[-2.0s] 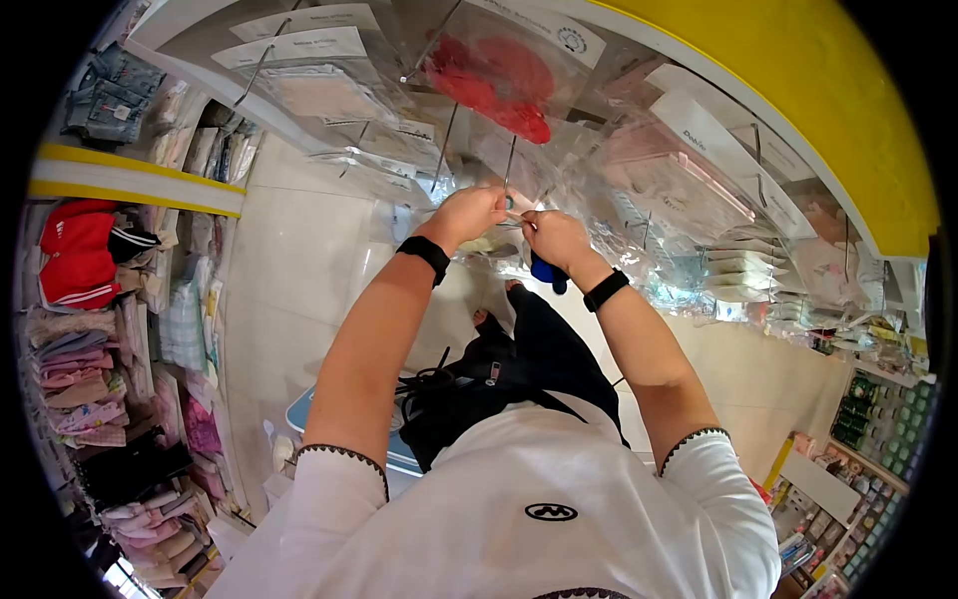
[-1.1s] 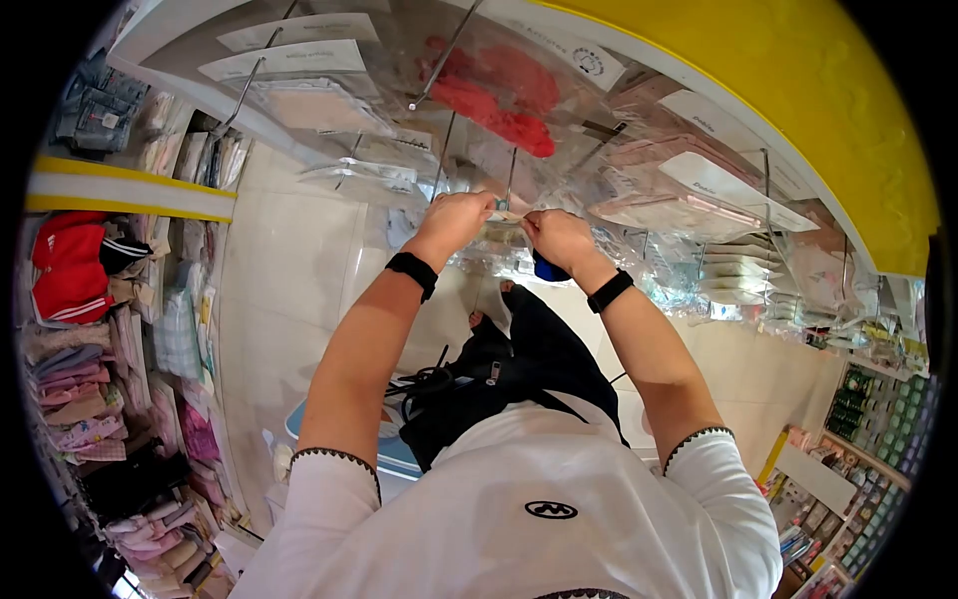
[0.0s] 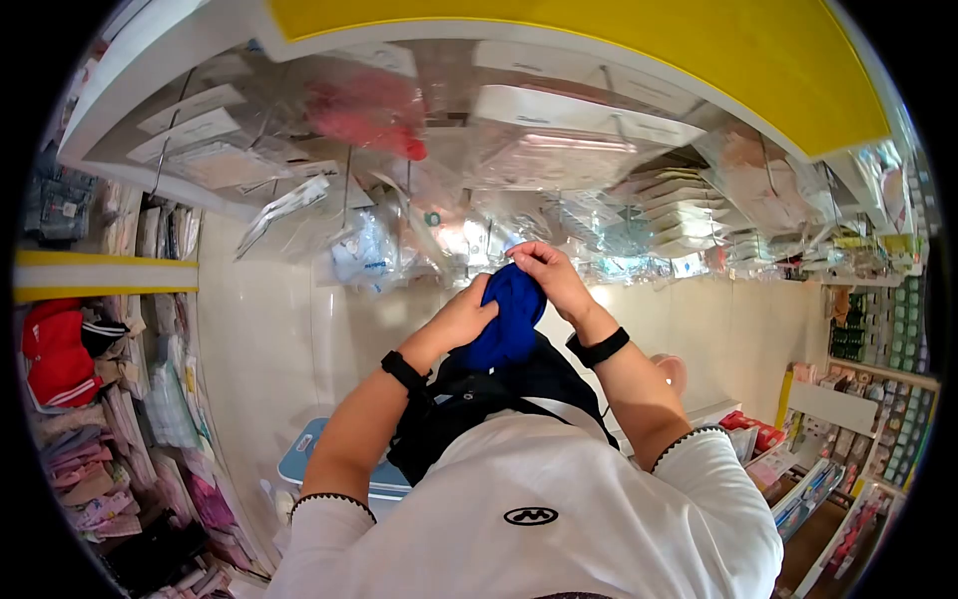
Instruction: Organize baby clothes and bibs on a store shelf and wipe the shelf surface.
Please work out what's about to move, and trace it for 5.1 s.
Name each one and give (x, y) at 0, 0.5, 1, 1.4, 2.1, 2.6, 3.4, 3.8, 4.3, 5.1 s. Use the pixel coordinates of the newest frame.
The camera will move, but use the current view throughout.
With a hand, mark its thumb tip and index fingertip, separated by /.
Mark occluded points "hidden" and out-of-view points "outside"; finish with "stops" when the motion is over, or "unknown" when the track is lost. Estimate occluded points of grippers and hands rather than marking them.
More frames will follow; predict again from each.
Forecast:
blue cleaning cloth: (509, 314) (607, 273) (578, 269) (584, 259) (583, 250) (578, 254) (605, 314) (620, 347) (673, 492) (638, 332)
clear bib packet with striped header: (482, 232) (482, 232) (482, 232) (482, 232) (533, 216) (538, 217) (524, 298) (465, 345) (513, 270) (551, 302)
left hand: (500, 304)/(495, 284) (638, 304)/(627, 273) (590, 326)/(582, 312) (551, 322)/(544, 312) (552, 214)/(548, 217) (550, 229)/(550, 226) (578, 325)/(569, 319) (521, 401)/(524, 407) (617, 467)/(615, 440) (681, 402)/(676, 405)
right hand: (516, 259)/(507, 256) (636, 265)/(622, 254) (582, 252)/(570, 224) (595, 244)/(584, 221) (597, 253)/(584, 229) (596, 257)/(580, 235) (614, 308)/(597, 301) (630, 340)/(619, 315) (662, 508)/(688, 468) (645, 326)/(612, 327)

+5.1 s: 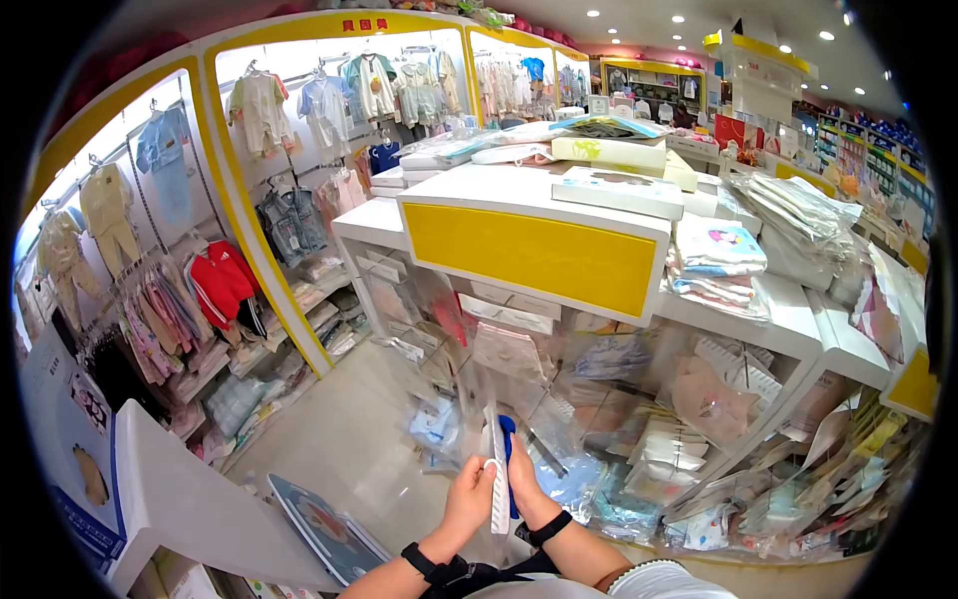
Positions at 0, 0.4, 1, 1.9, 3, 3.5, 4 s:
blue cleaning cloth: (509, 449) (517, 486) (555, 427) hidden (609, 535) (610, 502) (609, 493)
clear bib packet with striped header: (495, 457) (469, 449) (490, 454) (523, 500) (538, 448) (545, 435) (543, 433)
left hand: (493, 467)/(493, 474) (456, 433)/(456, 436) (439, 463)/(442, 459) (486, 464)/(491, 460) (521, 432)/(517, 429) (529, 418)/(526, 415) (528, 420)/(525, 414)
right hand: (508, 438)/(493, 438) (516, 458)/(501, 462) (566, 402)/(542, 403) (523, 516)/(505, 518) (622, 513)/(609, 513) (621, 480)/(611, 482) (621, 472)/(613, 474)

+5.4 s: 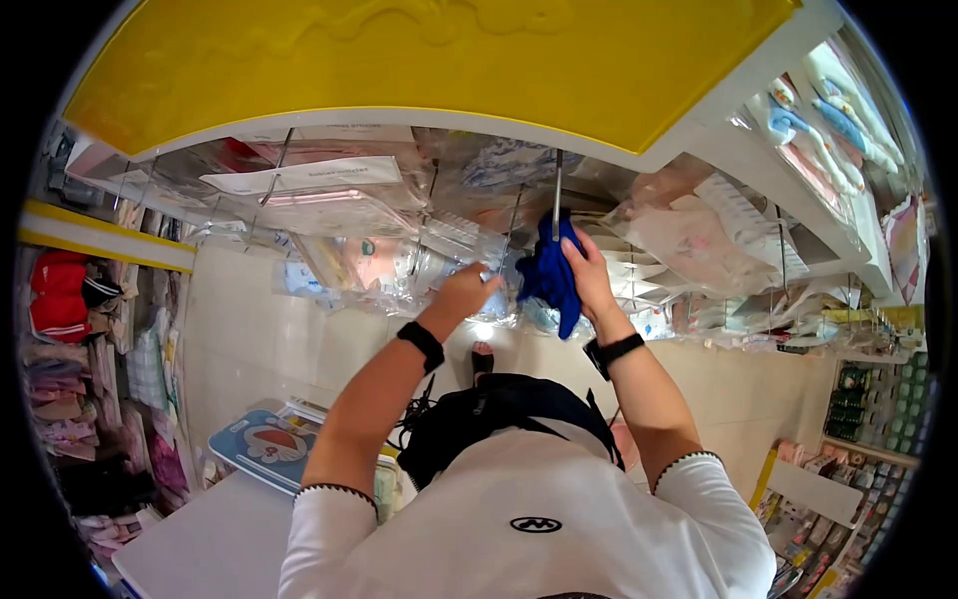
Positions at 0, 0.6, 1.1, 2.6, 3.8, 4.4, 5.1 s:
blue cleaning cloth: (549, 274) (517, 293) (506, 217) (477, 338) (515, 199) (433, 370) (382, 421)
left hand: (493, 276)/(485, 276) (497, 295)/(483, 297) (487, 331)/(479, 324) (480, 345)/(469, 314) (419, 343)/(422, 333) (416, 358)/(432, 351) (363, 395)/(371, 384)
right hand: (565, 242)/(561, 227) (499, 286)/(495, 263) (519, 185)/(530, 170) (471, 324)/(475, 276) (524, 197)/(516, 164) (483, 340)/(478, 313) (541, 242)/(538, 242)

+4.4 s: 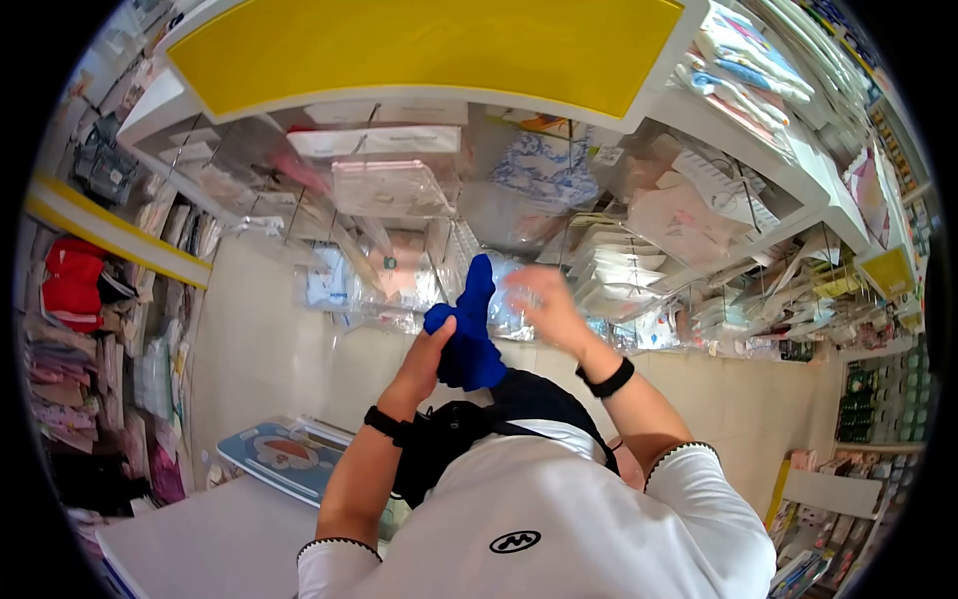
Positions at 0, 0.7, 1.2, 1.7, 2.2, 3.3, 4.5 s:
blue cleaning cloth: (467, 332) (415, 386) (430, 353) (439, 348) (461, 358) (613, 406) (670, 363)
left hand: (453, 318)/(465, 317) (400, 357)/(405, 354) (421, 331)/(431, 330) (424, 327)/(434, 327) (458, 335)/(464, 335) (544, 345)/(541, 332) (620, 256)/(611, 221)
right hand: (512, 303)/(507, 278) (553, 245)/(549, 246) (527, 234)/(521, 241) (508, 241)/(509, 246) (540, 317)/(535, 312) (621, 382)/(612, 381) (675, 349)/(674, 341)

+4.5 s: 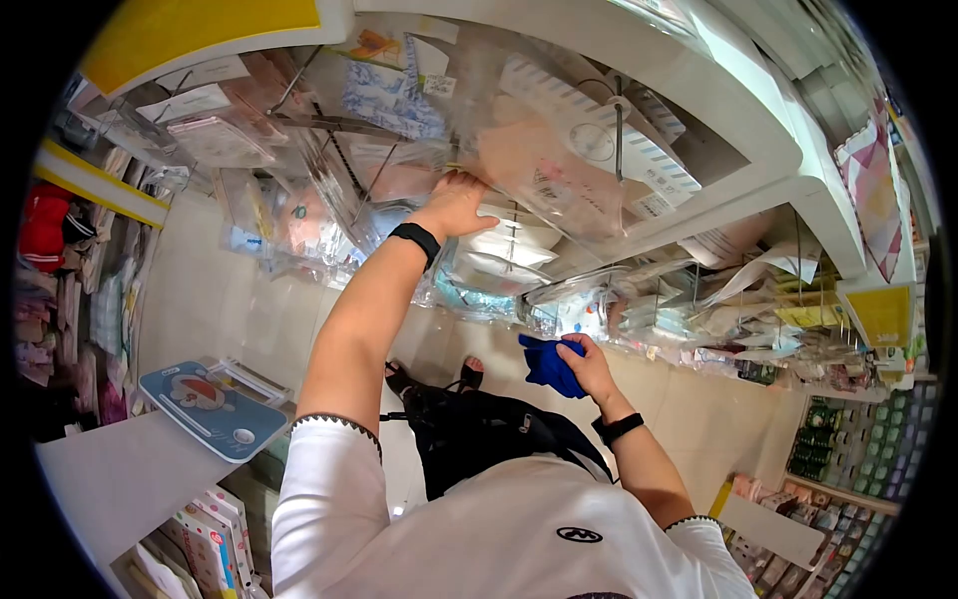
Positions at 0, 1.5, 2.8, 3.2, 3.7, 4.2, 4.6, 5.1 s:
blue cleaning cloth: (551, 364) (531, 301) (533, 302) (536, 303) (532, 336) (472, 383) (471, 422) (485, 430)
stack of white fruit-print pouches: (506, 247) (504, 278) (495, 296) (495, 292) (489, 317) (360, 341) (120, 347) hidden
left hand: (493, 222)/(490, 179) (480, 262)/(489, 255) (478, 278)/(483, 249) (468, 287)/(472, 257) (458, 316)/(465, 300) (285, 401)/(297, 379) unknown
right hand: (559, 348)/(564, 338) (538, 267)/(556, 252) (540, 272)/(543, 264) (546, 274)/(544, 267) (540, 307)/(539, 302) (486, 361)/(491, 297) (464, 391)/(461, 358) (506, 401)/(502, 387)

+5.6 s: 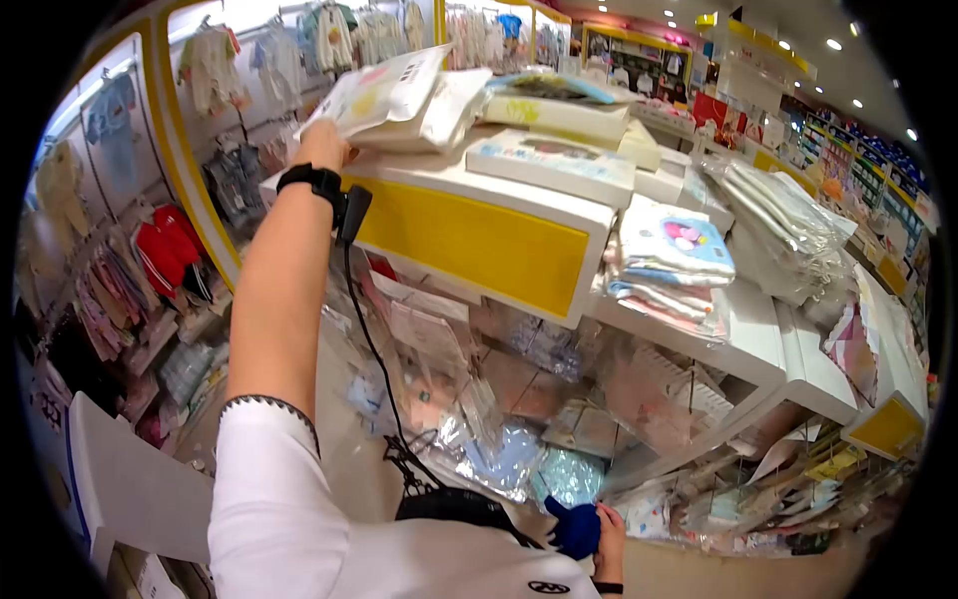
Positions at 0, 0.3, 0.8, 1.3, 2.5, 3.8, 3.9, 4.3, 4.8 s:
blue cleaning cloth: (575, 527) (529, 504) (505, 497) (534, 507) (628, 565) (565, 520) (534, 533) outside outside
stack of white fruit-print pouches: (401, 105) (399, 107) (422, 121) (422, 121) hidden hidden hidden hidden hidden
white fruit-print pouch: (584, 430) (584, 430) (584, 430) (584, 430) (604, 446) (556, 559) (537, 573) (463, 579) (450, 556)
left hand: (317, 118)/(329, 127) (349, 92)/(297, 115) (392, 85)/(371, 64) (460, 350)/(471, 346) (604, 452)/(611, 442) (557, 553)/(559, 539) (533, 567)/(537, 552) (427, 589)/(444, 571) (389, 537)/(395, 523)
right hand: (598, 512)/(597, 507) (555, 483)/(552, 478) (534, 477)/(531, 472) (566, 500)/(561, 496) (655, 546)/(648, 548) (576, 529)/(578, 514) (559, 533)/(556, 520) (506, 565)/(492, 562) outside/(482, 577)

